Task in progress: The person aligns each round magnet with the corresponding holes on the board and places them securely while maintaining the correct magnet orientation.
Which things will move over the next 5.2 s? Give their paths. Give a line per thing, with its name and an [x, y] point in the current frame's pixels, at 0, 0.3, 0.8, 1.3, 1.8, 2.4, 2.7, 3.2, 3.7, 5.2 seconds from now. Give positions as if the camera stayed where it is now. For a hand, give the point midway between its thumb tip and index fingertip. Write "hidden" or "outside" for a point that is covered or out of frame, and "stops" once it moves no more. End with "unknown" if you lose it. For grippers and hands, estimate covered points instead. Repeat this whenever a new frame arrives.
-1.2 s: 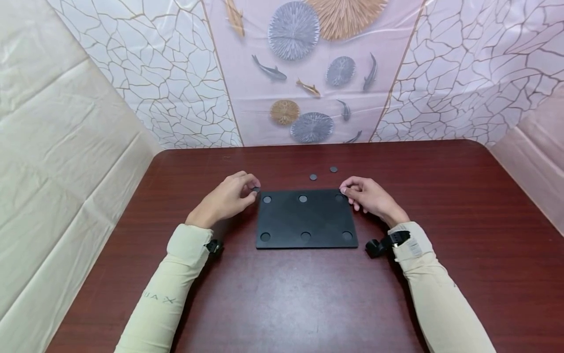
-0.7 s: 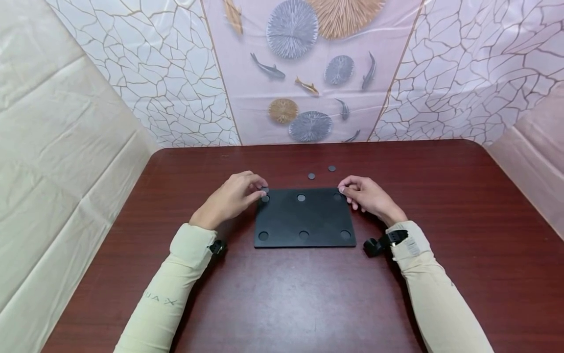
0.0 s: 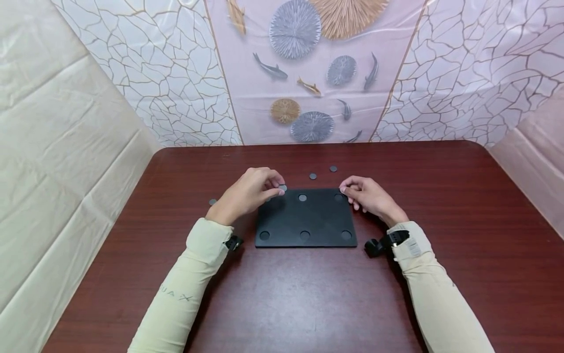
round gray magnet: [283, 187] [289, 187] [304, 185] [317, 189] [332, 194] [338, 195] stops
left hand: [289, 190] [295, 190] [310, 186] [323, 190] [337, 196] [344, 195] [344, 194] [341, 196] [330, 191] [270, 189]

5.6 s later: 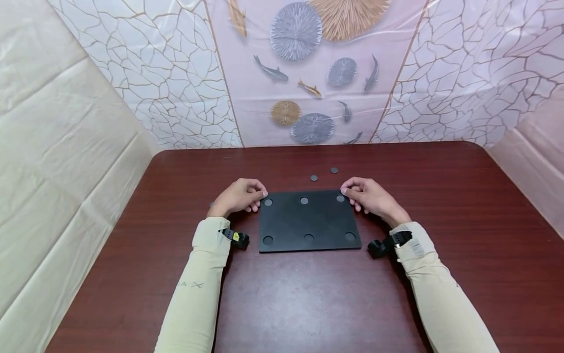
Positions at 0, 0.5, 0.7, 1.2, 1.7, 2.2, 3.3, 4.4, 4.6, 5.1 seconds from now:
round gray magnet: [334, 170] [334, 170] [334, 170] [334, 170] [334, 170] [334, 170] [335, 171] [333, 167] [328, 168] [320, 171]
right hand: [347, 191] [347, 191] [347, 190] [351, 180] [343, 168] [337, 170] [339, 171] [335, 169] [332, 170] [324, 172]

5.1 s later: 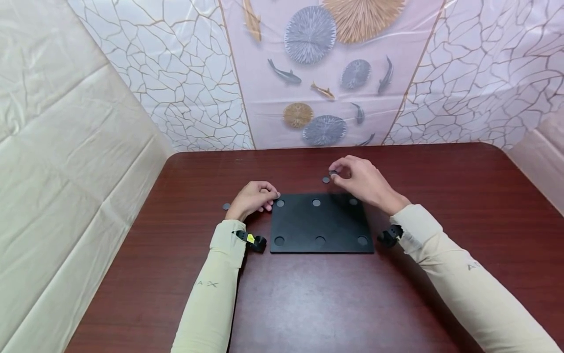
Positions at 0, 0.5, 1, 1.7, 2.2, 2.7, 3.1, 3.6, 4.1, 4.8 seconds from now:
round gray magnet: [333, 173] [326, 174] [321, 180] [311, 192] [306, 199] [296, 207] [291, 214] [286, 217] [284, 229] [280, 238]
right hand: [337, 174] [329, 177] [324, 183] [315, 195] [309, 201] [300, 210] [295, 216] [290, 217] [288, 228] [285, 239]

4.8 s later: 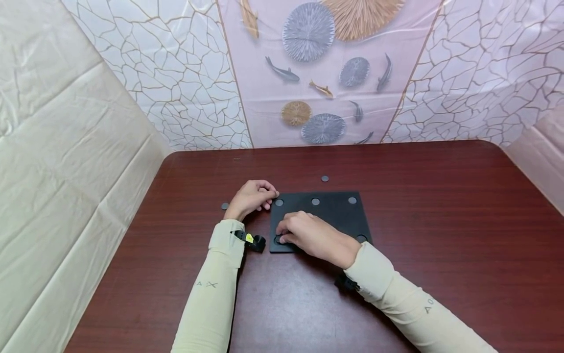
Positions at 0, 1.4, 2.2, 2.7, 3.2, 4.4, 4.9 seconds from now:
right hand: [284, 239] [286, 240] [299, 213] [314, 193] [325, 176] [329, 179] [330, 179]

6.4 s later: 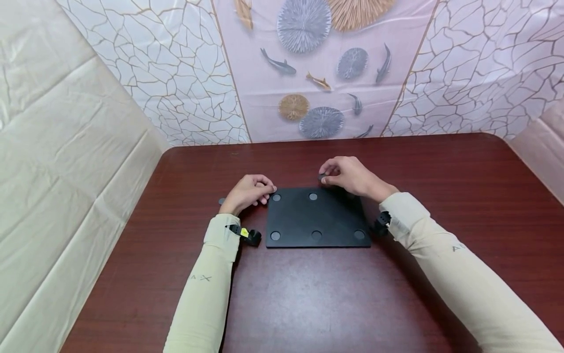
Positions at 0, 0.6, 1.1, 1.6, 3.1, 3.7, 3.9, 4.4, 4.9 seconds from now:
round gray magnet: [322, 176] [323, 185] [319, 198] [319, 215] [317, 234] stops
right hand: [327, 178] [328, 187] [325, 199] [323, 216] [321, 235] [321, 237] [322, 236] [328, 224] [336, 201]

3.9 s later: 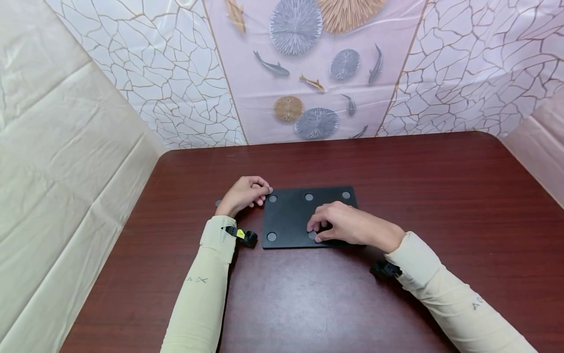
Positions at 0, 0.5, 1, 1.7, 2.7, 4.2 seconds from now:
right hand: [317, 236] [323, 223] [331, 201] [355, 179] [355, 186] [354, 190]

